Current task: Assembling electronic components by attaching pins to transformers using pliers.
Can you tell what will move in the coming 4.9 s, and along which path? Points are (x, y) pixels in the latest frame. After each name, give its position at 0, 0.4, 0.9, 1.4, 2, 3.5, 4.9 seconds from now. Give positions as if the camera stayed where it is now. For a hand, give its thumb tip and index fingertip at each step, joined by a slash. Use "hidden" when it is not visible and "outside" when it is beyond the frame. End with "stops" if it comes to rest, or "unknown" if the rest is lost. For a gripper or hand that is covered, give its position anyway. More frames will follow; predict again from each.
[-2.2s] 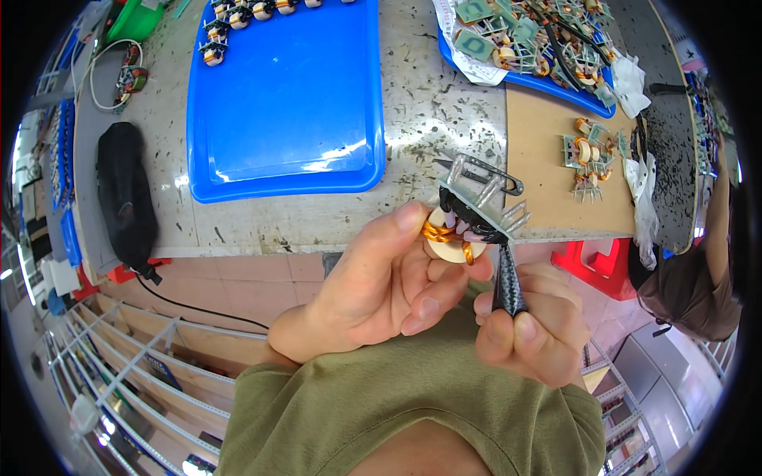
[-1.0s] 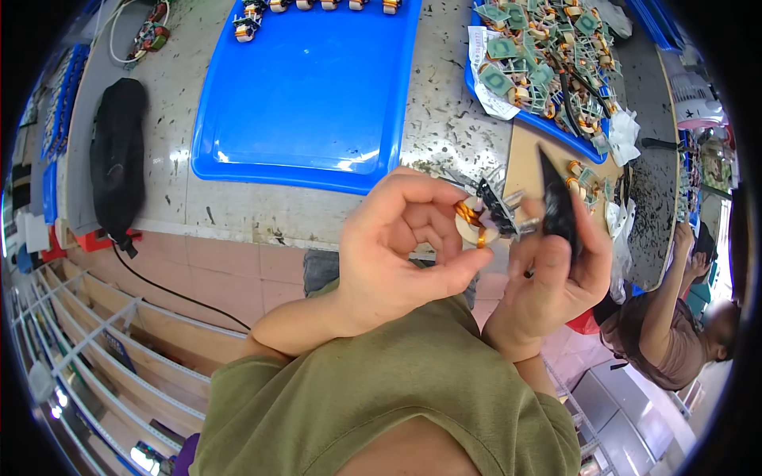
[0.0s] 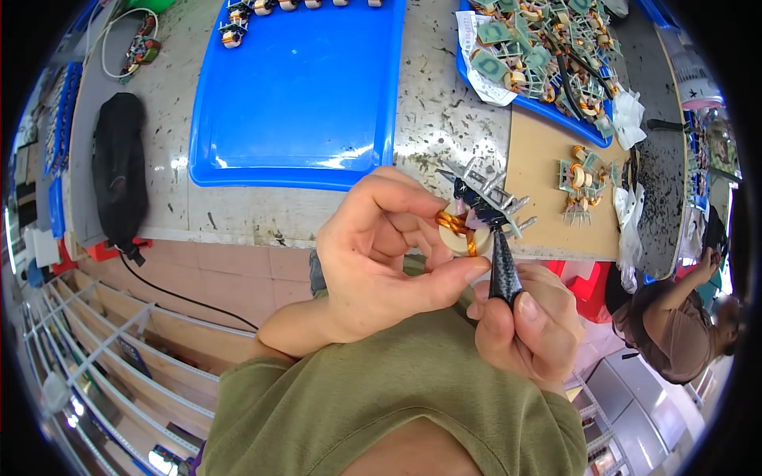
copper-wound toroidal transformer on green pin board: (477, 217) (476, 216) (474, 214) (475, 216) (473, 214) (492, 229) (487, 228)
black cone-shaped glue applicator: (504, 271) (501, 270) (508, 264) (517, 273) (505, 275) (498, 289) (505, 285)
left hand: (469, 271)/(437, 203) (469, 270)/(438, 205) (466, 270)/(429, 202) (468, 272)/(427, 204) (468, 272)/(427, 204) (455, 232)/(465, 230) (453, 242)/(460, 219)
right hand: (455, 308)/(519, 303) (454, 311)/(520, 305) (468, 293)/(525, 293) (472, 301)/(528, 303) (466, 304)/(513, 307) (482, 319)/(524, 319) (464, 309)/(515, 312)

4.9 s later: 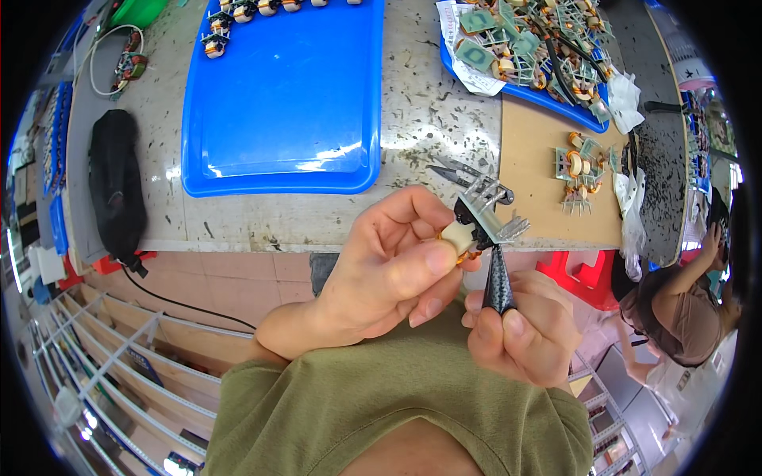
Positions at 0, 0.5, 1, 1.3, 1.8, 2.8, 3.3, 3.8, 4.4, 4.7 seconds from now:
left hand: (439, 244)/(446, 218) (440, 248)/(443, 218) (436, 242)/(445, 223) (432, 240)/(446, 224) (435, 250)/(444, 218) (439, 273)/(440, 215) (413, 210)/(481, 245) (402, 213)/(479, 242) (403, 207)/(475, 240) (399, 199)/(476, 241)

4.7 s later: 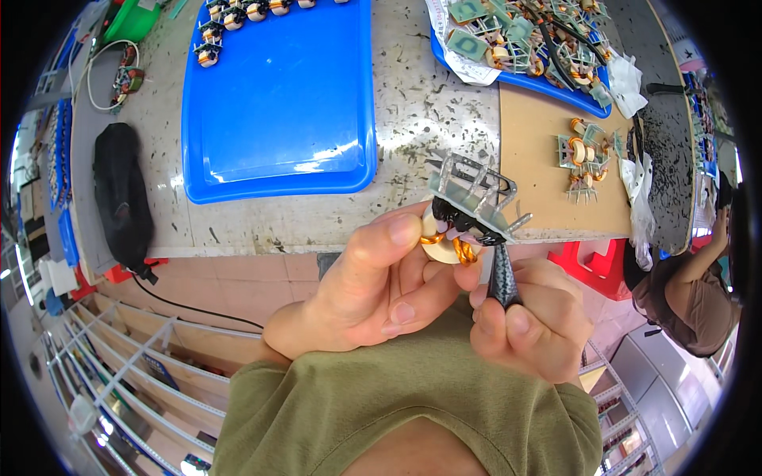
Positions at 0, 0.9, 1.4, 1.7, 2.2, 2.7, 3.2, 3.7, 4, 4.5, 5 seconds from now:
copper-wound toroidal transformer on green pin board: (462, 223) (469, 211) (467, 203) (470, 211) (472, 209) (473, 210) (469, 207) (469, 209) (466, 203) (438, 183) (442, 200)
black cone-shaped glue applicator: (502, 280) (500, 293) (486, 277) (487, 279) (488, 276) (489, 275) (491, 270) (478, 274) (520, 293) (570, 283) (467, 267)
left hand: (385, 197)/(469, 237) (414, 220)/(466, 243) (421, 223)/(460, 196) (429, 243)/(460, 187) (428, 238)/(464, 188) (427, 237)/(465, 189) (420, 234)/(462, 190) (421, 223)/(469, 206) (400, 182)/(471, 237) (430, 221)/(391, 173) (420, 240)/(409, 219)
right hand: (459, 299)/(514, 313) (450, 321)/(514, 313) (447, 302)/(505, 305) (453, 301)/(502, 306) (448, 299)/(506, 305) (450, 299)/(500, 300) (456, 297)/(509, 304) (450, 295)/(502, 307) (476, 326)/(546, 310) (513, 337)/(564, 301) (440, 298)/(479, 288)

